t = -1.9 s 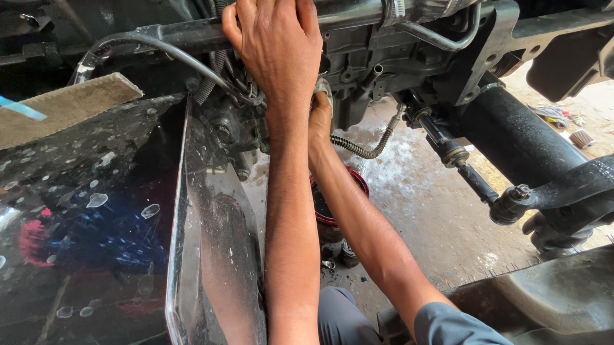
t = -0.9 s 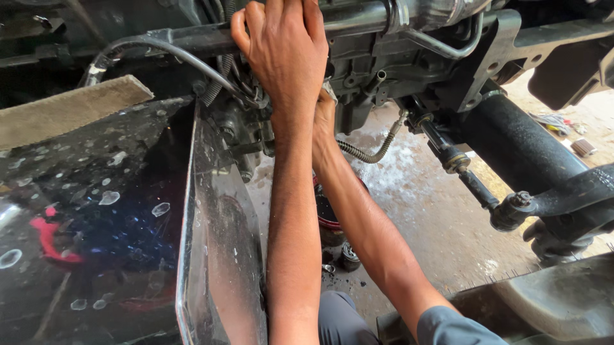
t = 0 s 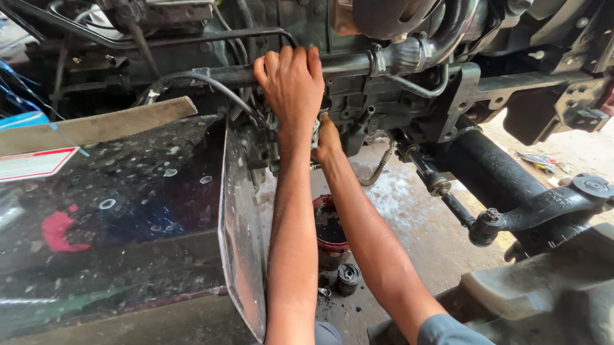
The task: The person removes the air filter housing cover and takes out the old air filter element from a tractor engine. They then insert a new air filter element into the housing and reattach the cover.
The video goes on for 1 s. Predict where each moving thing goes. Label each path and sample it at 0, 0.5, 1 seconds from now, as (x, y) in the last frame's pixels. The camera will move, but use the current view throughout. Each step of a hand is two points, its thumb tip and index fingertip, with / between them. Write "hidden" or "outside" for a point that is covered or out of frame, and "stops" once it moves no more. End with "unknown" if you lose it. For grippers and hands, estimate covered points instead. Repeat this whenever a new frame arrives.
small dirty white rag: (318, 129) (332, 132) (324, 109)
right hand: (321, 112)/(304, 109) (312, 138)/(314, 138) (298, 121)/(304, 123)

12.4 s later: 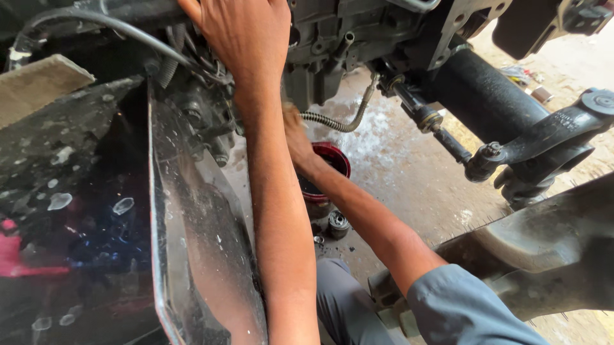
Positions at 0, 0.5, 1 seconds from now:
right hand: (268, 139)/(264, 114) (291, 109)/(280, 103) (240, 125)/(241, 113)

